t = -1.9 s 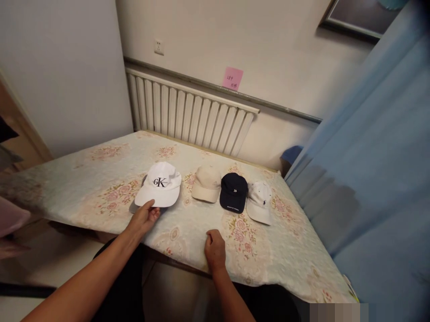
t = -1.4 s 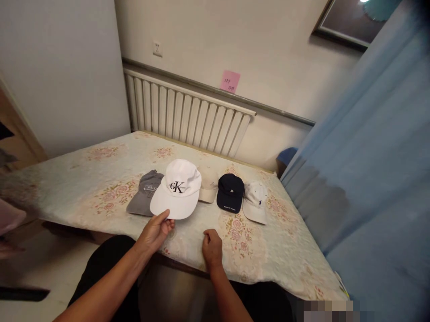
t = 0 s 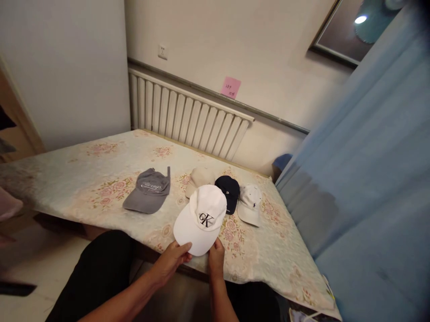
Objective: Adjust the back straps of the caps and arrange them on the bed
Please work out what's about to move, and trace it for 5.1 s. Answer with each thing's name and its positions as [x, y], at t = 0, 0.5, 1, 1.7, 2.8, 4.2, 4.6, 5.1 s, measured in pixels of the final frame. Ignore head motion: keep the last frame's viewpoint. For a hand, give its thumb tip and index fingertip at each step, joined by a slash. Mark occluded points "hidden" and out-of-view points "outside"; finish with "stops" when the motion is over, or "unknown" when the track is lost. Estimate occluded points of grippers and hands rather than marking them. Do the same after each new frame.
white CK baseball cap: [202, 219] [201, 220] [200, 220] [207, 222] [196, 221] [214, 231] [218, 233] [218, 229]
left hand: [193, 242]/[196, 241] [191, 243]/[195, 241] [191, 243]/[194, 240] [197, 248]/[199, 241] [189, 217]/[190, 212] [199, 221]/[203, 212] [208, 231]/[213, 222] [202, 241]/[204, 242]
right hand: [208, 240]/[206, 236] [208, 241]/[206, 236] [208, 241]/[206, 236] [216, 239]/[216, 231] [216, 255]/[206, 252] [220, 246]/[216, 236] [218, 242]/[222, 228] [235, 233]/[233, 220]

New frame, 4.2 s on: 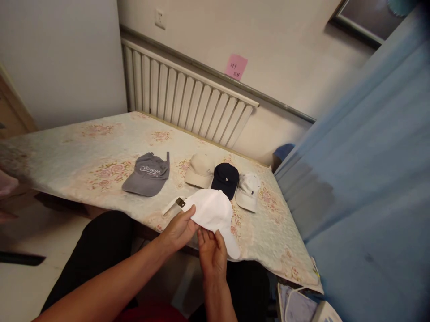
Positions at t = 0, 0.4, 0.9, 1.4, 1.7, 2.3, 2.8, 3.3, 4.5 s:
white CK baseball cap: [212, 215] [215, 217] [216, 213] [216, 210] [217, 213] [224, 211] [224, 211] [220, 208] [199, 191]
left hand: [197, 205]/[201, 197] [206, 214]/[211, 207] [200, 224]/[202, 225] [191, 217]/[196, 222] [187, 210]/[205, 216] [206, 213]/[212, 208] [209, 216]/[213, 212] [207, 210]/[210, 212] [185, 184]/[189, 194]
right hand: [217, 229]/[214, 220] [216, 225]/[219, 213] [232, 217]/[231, 205] [237, 215]/[231, 204] [239, 216]/[233, 205] [248, 220]/[243, 209] [244, 221]/[242, 208] [227, 214]/[233, 201] [200, 181]/[206, 177]

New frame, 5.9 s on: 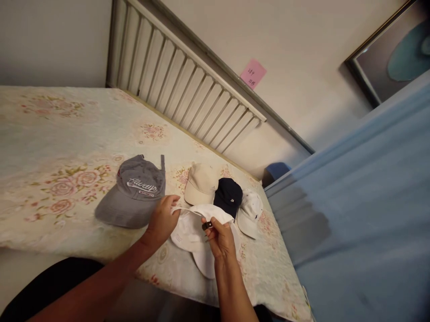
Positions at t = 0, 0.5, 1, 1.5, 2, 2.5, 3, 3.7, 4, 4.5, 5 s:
left hand: [177, 208]/[179, 199] [181, 196]/[186, 200] [189, 205]/[191, 211] [193, 210]/[193, 219] [195, 211]/[196, 216] [196, 213]/[197, 218] [196, 216]/[198, 221] [196, 214]/[198, 219] [196, 214]/[196, 220] [195, 216]/[193, 222] [193, 218]/[190, 227]
right hand: [212, 217]/[217, 215] [210, 216]/[213, 213] [209, 216]/[209, 210] [209, 217]/[206, 210] [205, 216]/[203, 211] [202, 214]/[199, 214] [197, 218]/[199, 214] [204, 215]/[209, 221] [207, 218]/[211, 217] [210, 214]/[211, 211] [212, 211]/[213, 210]

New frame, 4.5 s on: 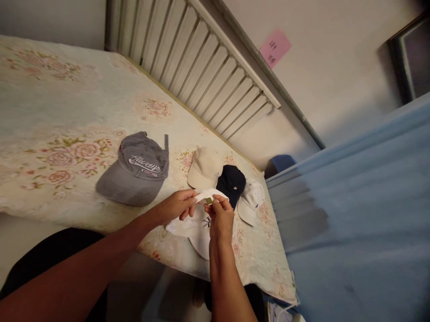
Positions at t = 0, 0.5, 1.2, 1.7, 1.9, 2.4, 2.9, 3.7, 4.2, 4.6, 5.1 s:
left hand: [198, 200]/[196, 206] [196, 202]/[192, 210] [197, 202]/[193, 211] [200, 205]/[198, 212] [200, 204]/[199, 212] [200, 205]/[198, 213] [201, 206]/[198, 214] [201, 205]/[198, 216] [204, 208]/[200, 215] [201, 210]/[199, 218] [199, 213]/[196, 212]
right hand: [213, 199]/[215, 196] [216, 197]/[217, 195] [215, 197]/[216, 196] [214, 199]/[215, 197] [213, 200]/[214, 197] [212, 201]/[211, 199] [211, 204]/[209, 200] [206, 207]/[207, 205] stops

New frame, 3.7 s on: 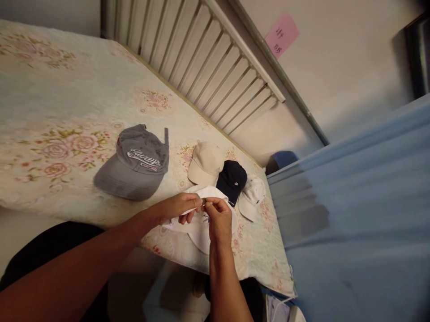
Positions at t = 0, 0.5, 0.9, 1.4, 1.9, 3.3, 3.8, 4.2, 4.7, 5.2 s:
left hand: [202, 200]/[199, 211] [205, 203]/[201, 211] [202, 205]/[200, 213] [200, 208]/[197, 208] [201, 205]/[197, 207] [200, 206]/[198, 202] [198, 205]/[196, 203] [198, 205]/[196, 202] [202, 204]/[204, 200] [196, 207]/[196, 205]

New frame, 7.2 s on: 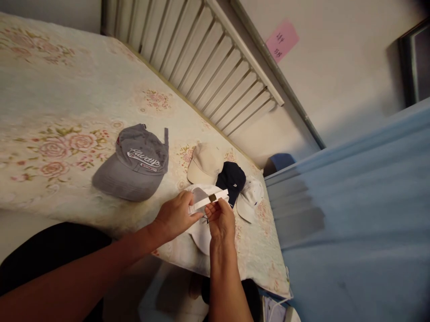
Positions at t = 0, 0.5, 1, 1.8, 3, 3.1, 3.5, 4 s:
white CK baseball cap: [203, 214] [204, 213] [213, 219] [265, 222] [269, 232] [269, 232] [268, 232] [265, 231]
left hand: [198, 212]/[191, 207] [190, 211]/[189, 210] [213, 252]/[212, 245] [239, 210]/[246, 199] [247, 219]/[254, 210] stops
right hand: [219, 196]/[217, 199] [219, 188]/[212, 188] [230, 201]/[230, 196] [282, 241]/[283, 226] [290, 257]/[283, 237] [290, 256]/[282, 236] [290, 256]/[282, 236] [285, 252]/[279, 235]

